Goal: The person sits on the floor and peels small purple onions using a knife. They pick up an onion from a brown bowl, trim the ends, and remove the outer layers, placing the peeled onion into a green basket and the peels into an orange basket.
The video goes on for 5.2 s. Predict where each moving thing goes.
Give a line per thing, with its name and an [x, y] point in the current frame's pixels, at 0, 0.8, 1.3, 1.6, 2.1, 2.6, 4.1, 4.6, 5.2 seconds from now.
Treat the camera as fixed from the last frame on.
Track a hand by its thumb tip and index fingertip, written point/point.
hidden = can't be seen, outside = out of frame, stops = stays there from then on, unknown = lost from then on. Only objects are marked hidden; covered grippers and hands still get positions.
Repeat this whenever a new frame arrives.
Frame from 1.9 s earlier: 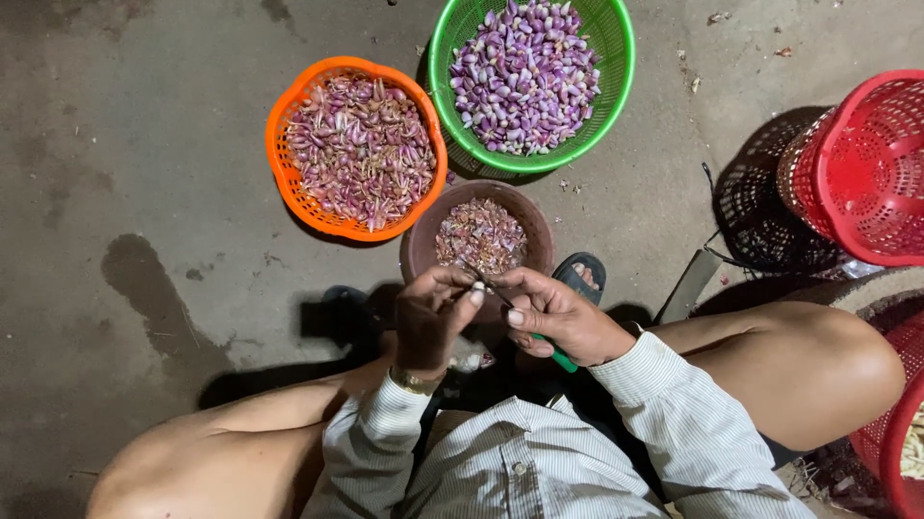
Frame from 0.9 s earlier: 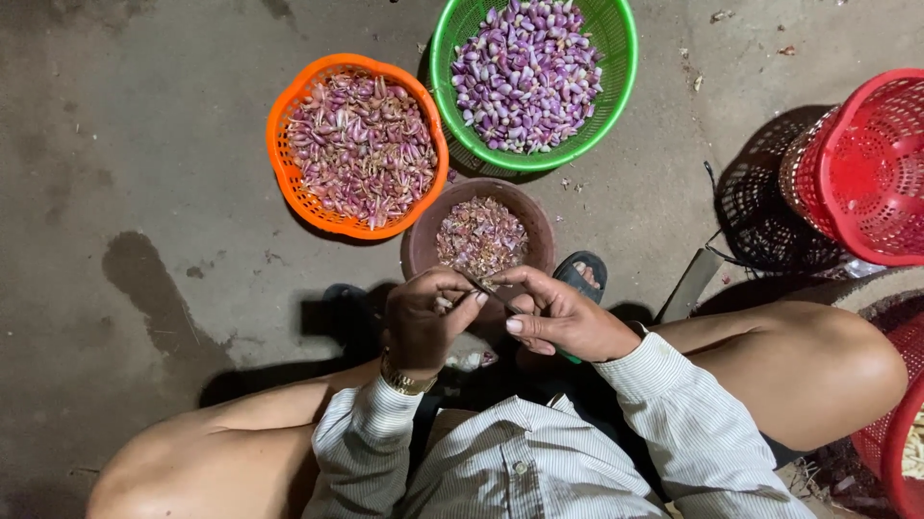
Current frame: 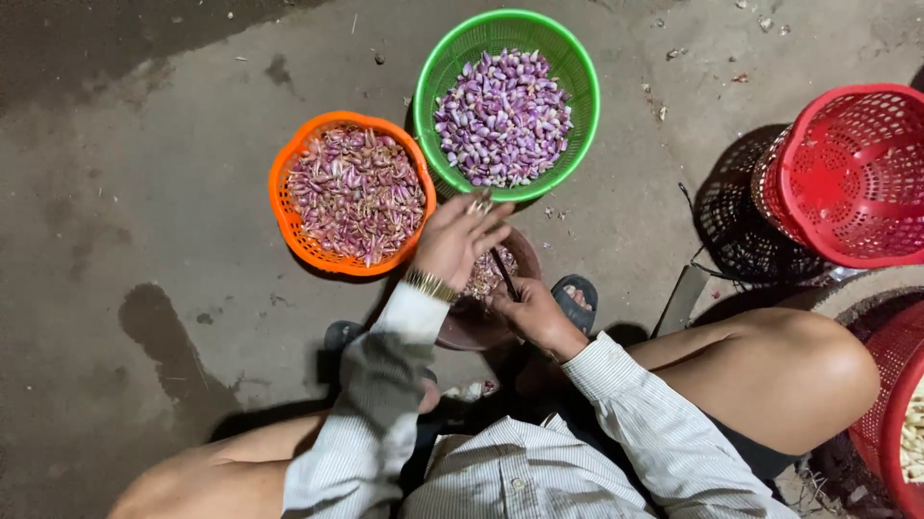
green-handled knife: [520, 303] [516, 297] [522, 285] [517, 289] [508, 301] [492, 323] [507, 327] [519, 302] [517, 293]
small purple onion: hidden [472, 309] [482, 297] [476, 296] [476, 301] [454, 305] [470, 305] hidden hidden
left hand: [479, 207]/[487, 193] [469, 309]/[460, 299] [460, 298]/[463, 284] [478, 306]/[473, 289] [477, 308]/[471, 297] [457, 309]/[448, 299] [475, 305]/[460, 302] [509, 125]/[513, 131] [465, 291]/[462, 278]
right hand: [497, 297]/[497, 306] [481, 304]/[484, 299] [493, 290]/[494, 285] [488, 293]/[489, 288] [485, 300]/[482, 296] [496, 330]/[470, 292] [492, 315]/[477, 282] [502, 271]/[493, 272] [488, 294]/[489, 284]

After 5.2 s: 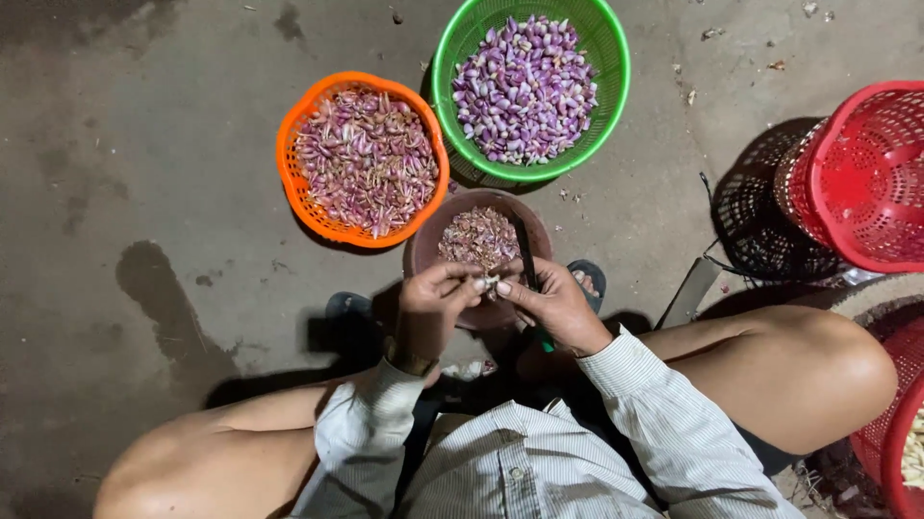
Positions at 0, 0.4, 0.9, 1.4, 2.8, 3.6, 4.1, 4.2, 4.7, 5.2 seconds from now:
green-handled knife: [533, 285] [541, 276] [521, 311] [514, 314] [520, 321] [526, 288] [507, 303] [505, 308] [507, 316] [511, 321]
small purple onion: [489, 285] [494, 285] [465, 279] [467, 291] [476, 287] hidden hidden hidden hidden hidden
small purple onion: hidden hidden hidden hidden hidden hidden [454, 264] [456, 277] [463, 286] [471, 294]
left hand: [479, 281]/[476, 268] [480, 287]/[478, 271] [470, 286]/[467, 263] [474, 300]/[462, 289] [483, 296]/[467, 288] [529, 125]/[524, 119] [455, 267]/[454, 260] [456, 280]/[451, 272] [465, 289]/[460, 283] [472, 295]/[461, 290]
right hand: [503, 286]/[504, 276] [507, 284]/[513, 278] [513, 303]/[490, 267] [509, 323]/[485, 281] [509, 326]/[491, 281] [500, 275]/[504, 298] [499, 297]/[483, 263] [503, 296]/[479, 268] [504, 325]/[483, 277] [505, 325]/[485, 285]

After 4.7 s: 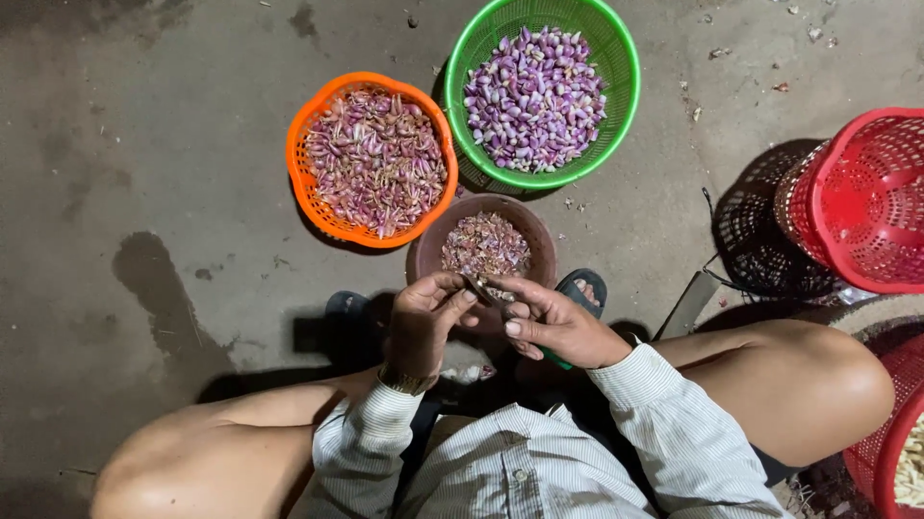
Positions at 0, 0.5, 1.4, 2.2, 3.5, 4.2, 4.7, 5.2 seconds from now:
green-handled knife: [517, 319] [521, 324] [523, 327] [532, 287] [540, 278] [524, 320] [518, 319] [527, 324]
small purple onion: hidden hidden hidden hidden [500, 290] [477, 288] [476, 294] [490, 299]
left hand: [475, 290]/[469, 284] [482, 297]/[471, 291] [480, 295]/[471, 293] [441, 139]/[438, 129] [491, 298]/[491, 291] [481, 289]/[472, 268] [484, 301]/[470, 292] [493, 304]/[484, 304]
right hand: [514, 327]/[494, 278] [515, 327]/[496, 286] [515, 333]/[499, 287] [508, 288]/[510, 296] [510, 293]/[519, 243] [518, 319]/[502, 273] [521, 333]/[498, 285] [518, 329]/[501, 289]

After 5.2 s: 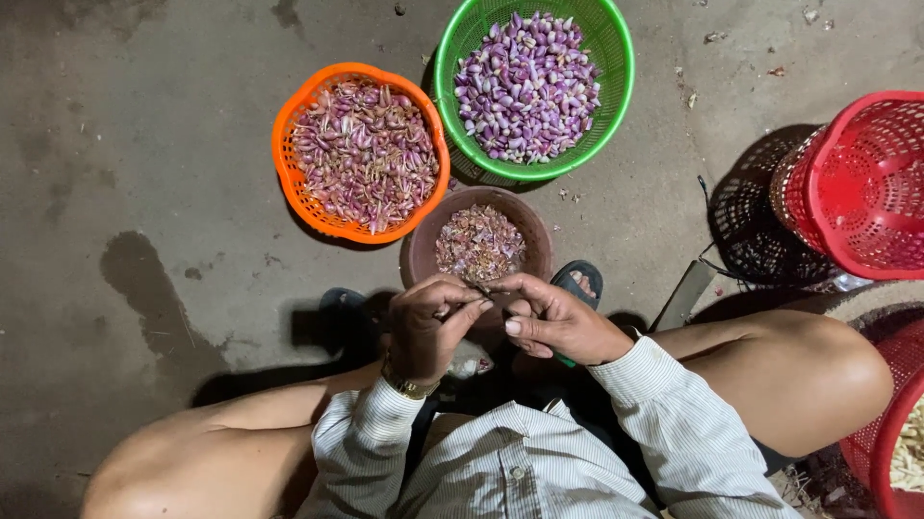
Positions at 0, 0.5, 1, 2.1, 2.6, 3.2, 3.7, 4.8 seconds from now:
small purple onion: hidden hidden hidden hidden hidden hidden [469, 276] [483, 293]
left hand: [487, 301]/[478, 301] [475, 282]/[466, 275] [491, 300]/[481, 296] [470, 286]/[461, 279] [470, 285]/[469, 273] [526, 157]/[523, 150] [467, 282]/[460, 271] [488, 298]/[475, 291]
right hand: [513, 325]/[495, 285] [515, 329]/[496, 281] [514, 319]/[501, 284] [514, 324]/[498, 279] [516, 314]/[502, 272] [502, 289]/[506, 251] [513, 300]/[489, 266] [508, 319]/[492, 284]

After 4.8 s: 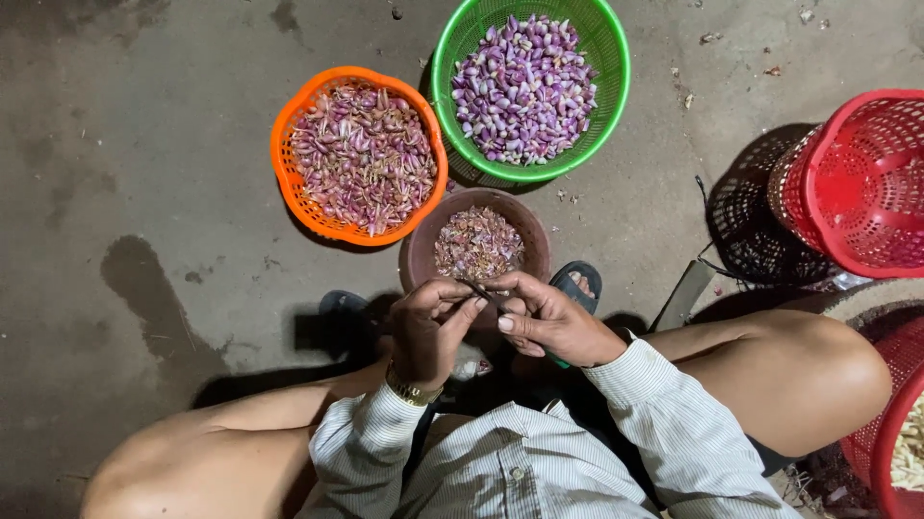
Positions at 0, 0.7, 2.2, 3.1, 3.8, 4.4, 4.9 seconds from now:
green-handled knife: [515, 320] [511, 318] [515, 321] [522, 302] [518, 285] [506, 298] [518, 263]
small purple onion: [479, 294] [473, 294] [470, 290] [462, 284] hidden hidden hidden
left hand: [485, 299]/[472, 292] [474, 296]/[457, 286] [469, 295]/[457, 282] [458, 287]/[457, 273] [373, 137]/[370, 131] [392, 160]/[385, 151] [460, 257]/[459, 231]
right hand: [505, 320]/[489, 285] [507, 331]/[488, 285] [507, 328]/[487, 282] [513, 297]/[500, 252] [489, 296]/[490, 290] [487, 293]/[476, 251] [497, 283]/[501, 223]

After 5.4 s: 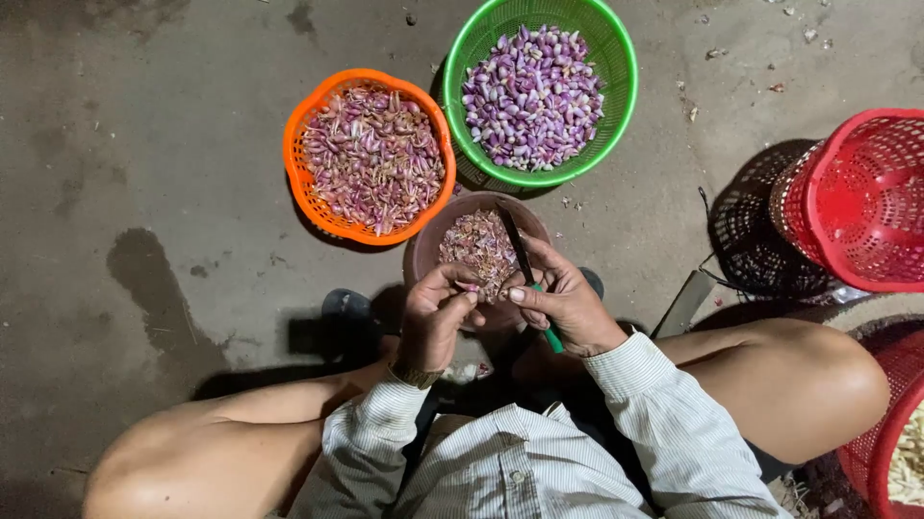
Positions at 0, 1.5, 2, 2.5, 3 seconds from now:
green-handled knife: [530, 280] [529, 318] [520, 318] [529, 305] [519, 299]
left hand: [475, 291]/[474, 275] [458, 282]/[463, 274] [487, 296]/[476, 291] [562, 163]/[548, 155] [457, 272]/[458, 256]
right hand: [512, 295]/[516, 240] [523, 321]/[509, 276] [510, 321]/[493, 283] [513, 271]/[500, 266] [513, 294]/[497, 256]

